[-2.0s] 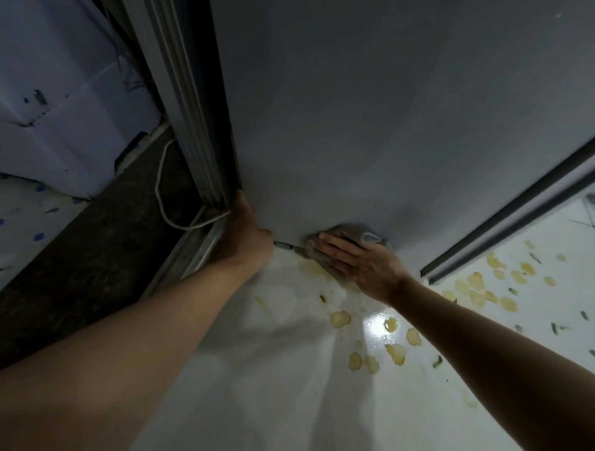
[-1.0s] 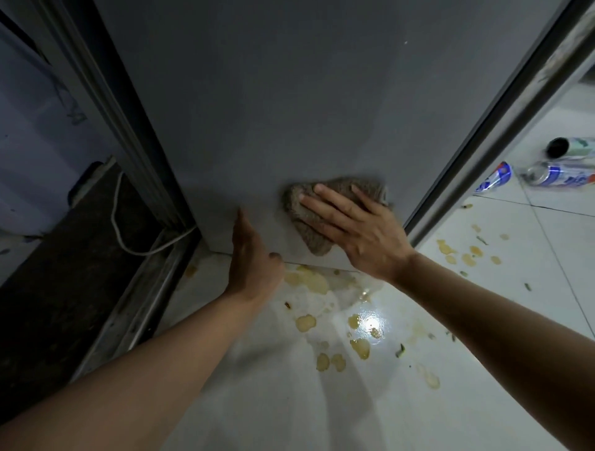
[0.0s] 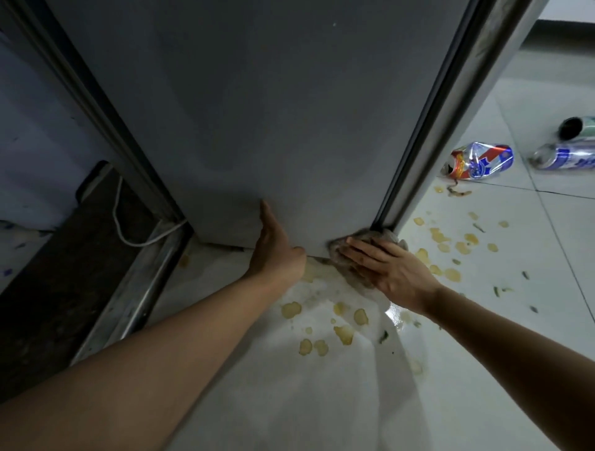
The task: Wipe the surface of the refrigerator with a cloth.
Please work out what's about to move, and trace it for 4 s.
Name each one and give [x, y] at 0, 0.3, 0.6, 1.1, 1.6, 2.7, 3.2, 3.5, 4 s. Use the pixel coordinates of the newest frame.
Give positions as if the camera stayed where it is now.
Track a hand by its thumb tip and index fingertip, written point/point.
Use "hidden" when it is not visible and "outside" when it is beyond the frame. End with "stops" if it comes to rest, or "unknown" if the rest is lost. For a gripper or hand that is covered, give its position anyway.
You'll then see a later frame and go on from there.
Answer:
gray-brown cloth: [361, 251] [376, 254] [377, 262] [389, 268] [375, 258] [421, 190] [491, 69] outside outside
left hand: [293, 246]/[258, 193] [303, 249]/[265, 194] [317, 251]/[283, 200] [330, 256]/[302, 206] [331, 249]/[309, 204] [359, 149]/[406, 60] [353, 110]/outside [368, 57]/outside unknown
right hand: [371, 267]/[350, 250] [386, 285]/[370, 269] [373, 287]/[360, 272] [400, 262]/[405, 257] [364, 262]/[389, 252] [402, 188]/[440, 178] [473, 53]/[533, 49] outside outside

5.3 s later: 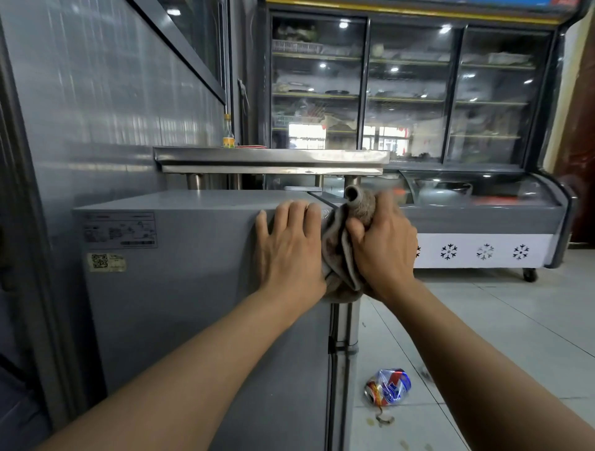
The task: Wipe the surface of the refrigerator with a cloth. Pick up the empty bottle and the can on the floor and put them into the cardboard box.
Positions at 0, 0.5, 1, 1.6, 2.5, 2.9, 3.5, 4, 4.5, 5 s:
gray-brown cloth: [346, 244] [347, 237] [357, 317] [381, 245] [288, 189] [302, 199] stops
left hand: [318, 264]/[317, 204] [319, 266]/[317, 203] [309, 263]/[315, 201] [306, 234]/[306, 167] [249, 129]/[250, 100] [252, 126]/[244, 100] [175, 183]/[173, 144] unknown
right hand: [352, 212]/[369, 203] [365, 203]/[370, 197] [373, 288]/[374, 283] [399, 220]/[389, 195] [293, 163]/[274, 155] [342, 161]/[305, 143] [383, 243]/[329, 216] unknown

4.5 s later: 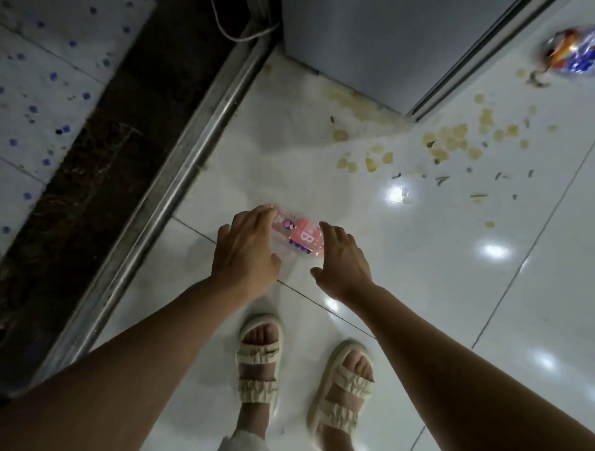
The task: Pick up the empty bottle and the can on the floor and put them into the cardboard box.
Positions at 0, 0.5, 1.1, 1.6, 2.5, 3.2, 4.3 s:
clear plastic bottle with pink label: [299, 233] [298, 232] [428, 248] hidden hidden outside outside
left hand: [275, 251]/[273, 202] [264, 247]/[268, 209] [337, 235]/[350, 174] outside unknown
right hand: [313, 268]/[322, 223] [295, 249]/[307, 210] [395, 273]/[430, 221] outside unknown

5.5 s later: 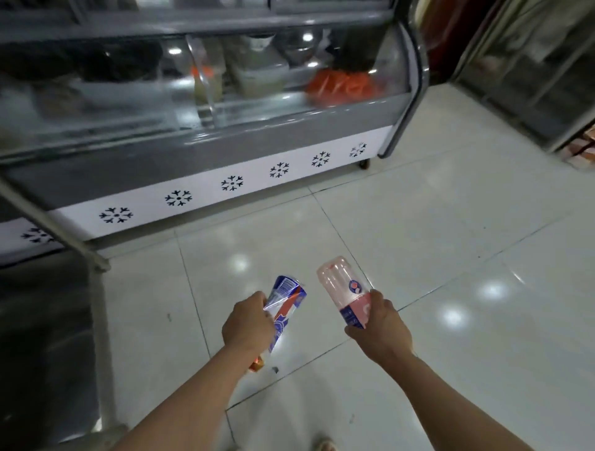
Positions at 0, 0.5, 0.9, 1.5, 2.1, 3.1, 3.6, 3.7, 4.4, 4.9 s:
clear plastic bottle with pink label: [351, 298] [517, 257] [589, 207] outside [566, 50] [482, 12] [442, 25] [434, 32] [396, 93] [386, 109]
crushed blue, red and silver can: [277, 316] [452, 258] [527, 194] [544, 95] [522, 48] [461, 12] [425, 28] [418, 34] [388, 95] [380, 111]
left hand: [263, 309]/[266, 311] [463, 248]/[457, 244] [548, 177]/[546, 172] [562, 74]/[563, 68] [542, 24]/[537, 23] outside [437, 2]/[434, 7] [430, 8]/[428, 13] [395, 75]/[393, 78] [389, 93]/[385, 95]
right hand: [348, 325]/[369, 293] [553, 283]/[577, 255] outside outside [588, 40]/outside outside [455, 10]/[457, 5] [446, 15]/[448, 11] [402, 77]/[403, 78] [392, 96]/[393, 95]

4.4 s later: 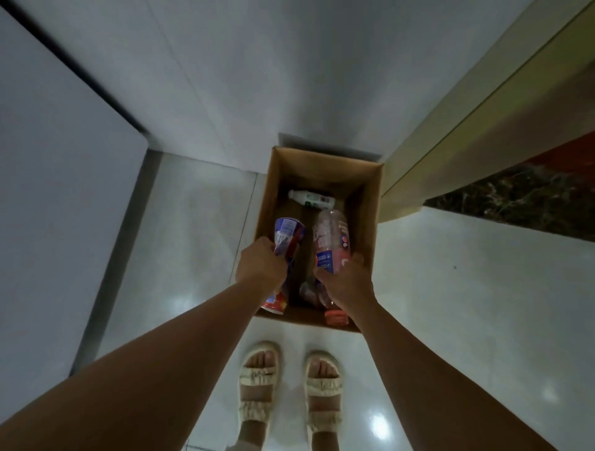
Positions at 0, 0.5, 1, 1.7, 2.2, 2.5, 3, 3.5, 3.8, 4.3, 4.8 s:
clear plastic bottle with pink label: [332, 258] [324, 252] [309, 239] [309, 239] hidden hidden hidden hidden hidden hidden hidden
left hand: [280, 251]/[274, 250] [284, 258]/[280, 249] [291, 257]/[282, 245] unknown
right hand: [313, 266]/[348, 253] [311, 260]/[336, 250] [322, 265]/[356, 243] [264, 343]/[356, 174] unknown

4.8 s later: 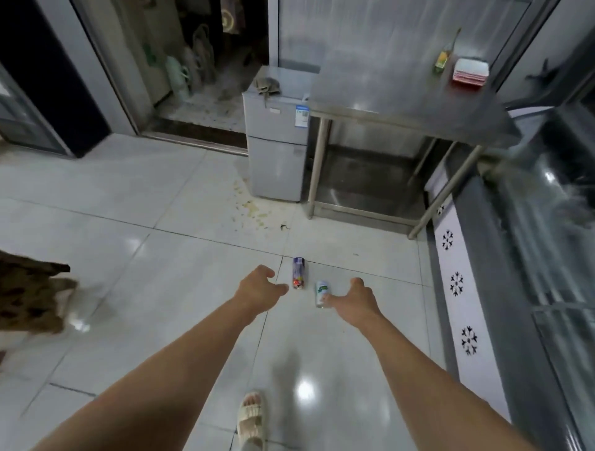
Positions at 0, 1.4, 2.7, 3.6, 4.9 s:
tall blue, red and silver can: [297, 272] [297, 272] [304, 263] [351, 190] hidden
short green and white can: [322, 293] [322, 293] [331, 275] [390, 217] hidden
left hand: [286, 282]/[272, 272] [310, 260]/[305, 257] [309, 266]/[299, 260] [358, 195]/[347, 185] unknown
right hand: [324, 292]/[351, 279] [318, 278]/[328, 280] [324, 274]/[335, 277] [375, 214]/[397, 222] unknown

